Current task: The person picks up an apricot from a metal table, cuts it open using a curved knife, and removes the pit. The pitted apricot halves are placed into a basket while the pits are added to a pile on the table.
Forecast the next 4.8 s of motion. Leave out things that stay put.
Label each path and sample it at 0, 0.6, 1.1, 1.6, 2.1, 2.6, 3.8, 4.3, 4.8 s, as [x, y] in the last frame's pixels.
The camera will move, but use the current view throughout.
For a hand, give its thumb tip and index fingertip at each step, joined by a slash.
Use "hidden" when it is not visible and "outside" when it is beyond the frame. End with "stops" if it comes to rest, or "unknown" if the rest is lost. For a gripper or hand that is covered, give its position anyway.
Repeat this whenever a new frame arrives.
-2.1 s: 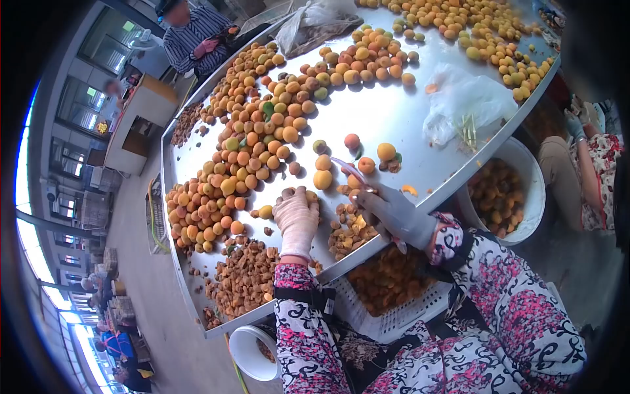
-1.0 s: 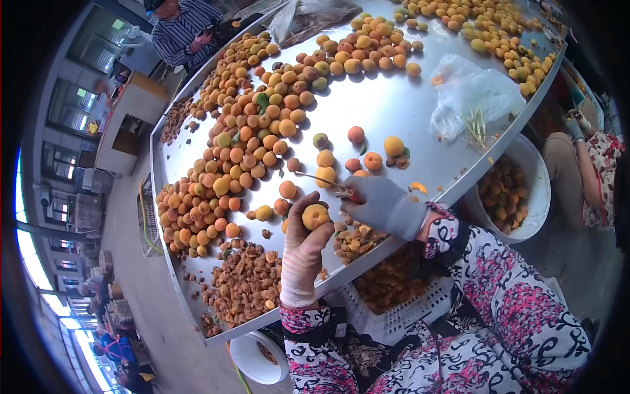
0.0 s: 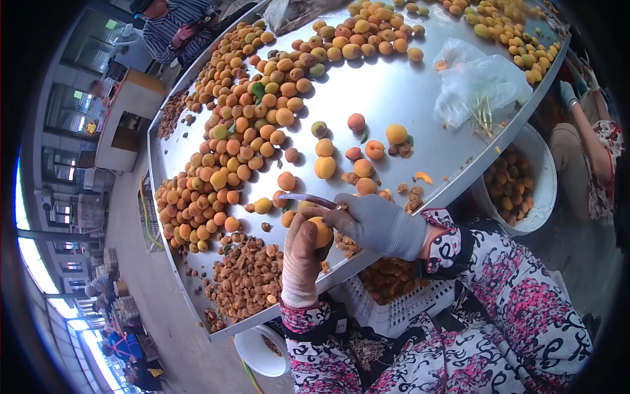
curved knife with red handle: [323, 202] [339, 160] [322, 211] [321, 207] [318, 210] [319, 211] [350, 159] [363, 147] [389, 118]
yellow-orange apricot: [318, 232] [327, 226] [288, 212] [296, 201] [293, 203] [297, 206] [345, 214] [333, 227] [359, 219]
left hand: [304, 223]/[321, 210] [336, 223]/[314, 201] [272, 212]/[283, 190] [280, 204]/[302, 182] [275, 206]/[305, 186] [270, 205]/[296, 192] [315, 208]/[340, 188] [308, 214]/[338, 209] [341, 199]/[358, 196]
right hand: [326, 215]/[339, 215] [344, 176]/[353, 171] [328, 231]/[335, 222] [319, 223]/[319, 210] [323, 227]/[327, 219] [318, 230]/[321, 209] [335, 184]/[335, 174] [342, 175]/[345, 192] [352, 146]/[339, 150]

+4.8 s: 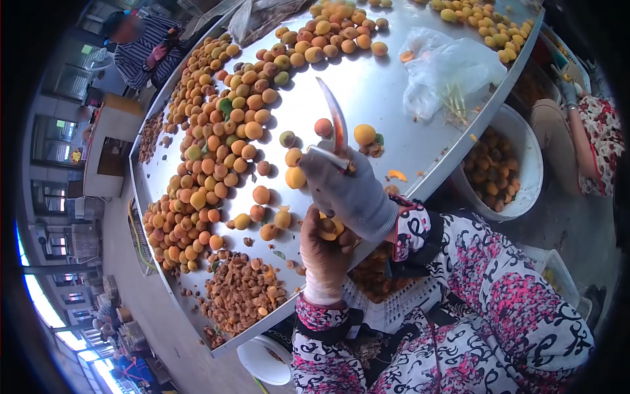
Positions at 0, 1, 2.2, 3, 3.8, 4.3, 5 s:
curved knife with red handle: [339, 126] [344, 128] [299, 178] [300, 230] [293, 222] [294, 226] [302, 185]
yellow-orange apricot: [330, 228] [337, 255] hidden hidden hidden hidden hidden
yellow apricot: [364, 134] hidden [292, 211] [272, 227] [269, 218] [276, 219] [285, 221]
left hand: [309, 210]/[327, 204] [351, 254]/[354, 238] [298, 226]/[272, 198] [264, 239]/[264, 215] [256, 231]/[255, 204] [258, 226]/[262, 207] [270, 225]/[266, 208]
right hand: [301, 162]/[292, 166] [348, 141]/[356, 130] [299, 215]/[291, 194] [308, 253]/[318, 241] [293, 241]/[301, 230] [295, 244]/[300, 226] [297, 218]/[306, 215]

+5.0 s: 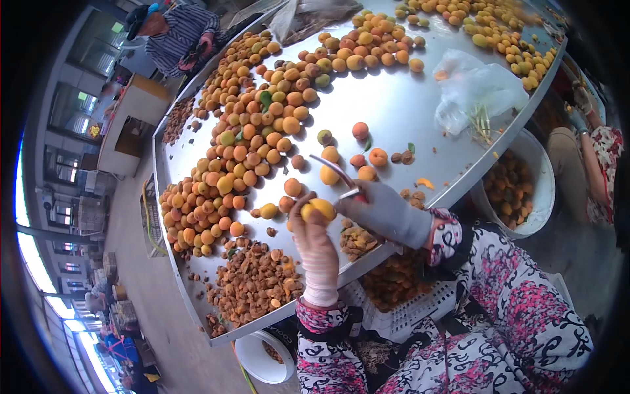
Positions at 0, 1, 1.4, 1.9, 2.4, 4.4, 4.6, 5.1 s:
curved knife with red handle: [345, 176] [338, 229] [396, 115] [399, 123] [387, 141] [362, 159] [329, 221] [373, 144]
yellow apricot: [318, 212] [318, 214] [358, 220] [360, 224] [365, 226] [343, 221] hidden hidden
left hand: [309, 210]/[305, 195] [298, 221]/[312, 194] [340, 211]/[360, 197] [341, 211]/[357, 199] [351, 205]/[368, 205] [328, 203]/[347, 200] [325, 211]/[340, 201] [370, 247]/[383, 239]
right hand: [338, 206]/[343, 206] [351, 254]/[344, 230] [368, 148]/[373, 167] [362, 147]/[370, 171] [351, 170]/[344, 175] [330, 197]/[337, 194] [337, 228]/[344, 211] [374, 165]/[378, 156]

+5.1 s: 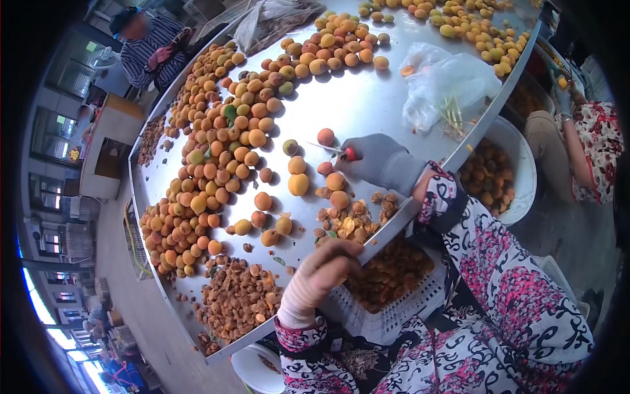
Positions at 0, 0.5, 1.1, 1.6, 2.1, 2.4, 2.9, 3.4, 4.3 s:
curved knife with red handle: [337, 151] [322, 164] [308, 217] [314, 227] [308, 227] [307, 224] [301, 225] [305, 222] [313, 174]
reddish-orange apricot: hidden hidden [283, 229] [274, 232] [275, 226] [280, 222] [280, 225] [286, 219] [323, 226]
left hand: [340, 259]/[354, 248] [316, 226]/[317, 212] [278, 237]/[278, 211] [273, 236]/[270, 214] [273, 229]/[281, 209] [275, 226]/[274, 205] [272, 229]/[273, 212] [264, 223]/[284, 209] [338, 233]/[304, 210]
right hand: [338, 173]/[343, 162] [336, 183]/[336, 169] [317, 236]/[322, 224] [323, 243]/[334, 233] [311, 244]/[315, 236] [310, 241]/[316, 235] [306, 243]/[313, 234] [308, 238]/[314, 225] [305, 203]/[305, 201]

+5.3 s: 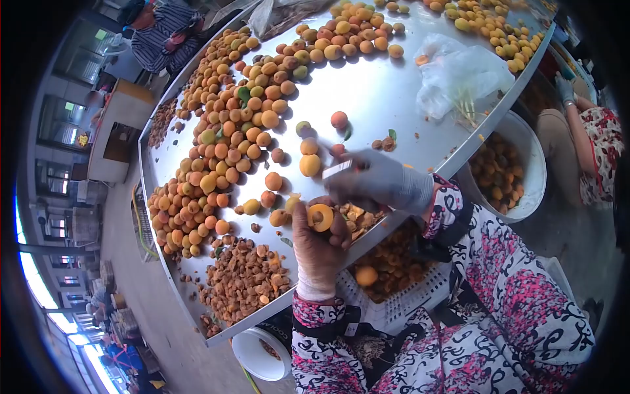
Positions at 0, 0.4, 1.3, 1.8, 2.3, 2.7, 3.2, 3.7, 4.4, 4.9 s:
curved knife with red handle: [335, 158] [374, 95] [365, 103] [305, 229] [336, 177] [325, 165] [323, 161] [321, 178] [315, 180] [313, 187]
reddish-orange apricot: [319, 218] [353, 218] [347, 216] [351, 229] [357, 243] hidden hidden hidden hidden hidden
orange apricot: [351, 180] [351, 180] [351, 180] [351, 180] [335, 187] [321, 193] [303, 202] [319, 201] [314, 215] [313, 215]
left hand: [294, 204]/[327, 199] [331, 195]/[354, 202] [330, 191]/[350, 196] [298, 203]/[318, 195] [355, 238]/[364, 226] [333, 211]/[320, 183] [302, 212]/[303, 183] [327, 209]/[306, 187] [304, 210]/[320, 197] [297, 206]/[318, 202]
right hand: [333, 187]/[339, 195] [346, 117]/[351, 147] [330, 130]/[330, 152] [321, 226]/[319, 210] [346, 186]/[352, 175] [327, 192]/[332, 188] [330, 178]/[328, 177] [322, 182]/[321, 207] [320, 195]/[316, 194] [319, 199]/[327, 201]

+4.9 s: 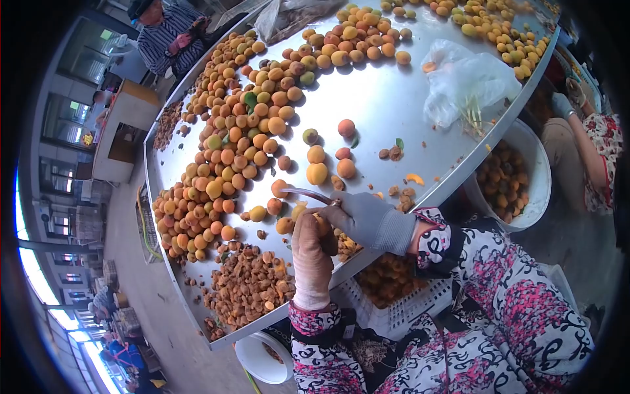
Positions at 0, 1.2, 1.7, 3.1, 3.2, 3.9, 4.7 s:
curved knife with red handle: [321, 198] [318, 218] [318, 214] [325, 193] [324, 194] [314, 182] [326, 200]
orange apricot: [320, 225] [295, 214] [298, 211] hidden hidden hidden [299, 211]
left hand: [305, 217]/[325, 212] [288, 215]/[297, 197] [295, 216]/[304, 196] [347, 210]/[330, 184] [354, 205]/[336, 179] [342, 220]/[319, 199] [285, 220]/[298, 199]
right hand: [327, 210]/[335, 211] [317, 233]/[324, 225] [318, 231]/[326, 220] [322, 206]/[329, 198] [322, 208]/[330, 202] [309, 203]/[321, 206] [333, 215]/[342, 210]

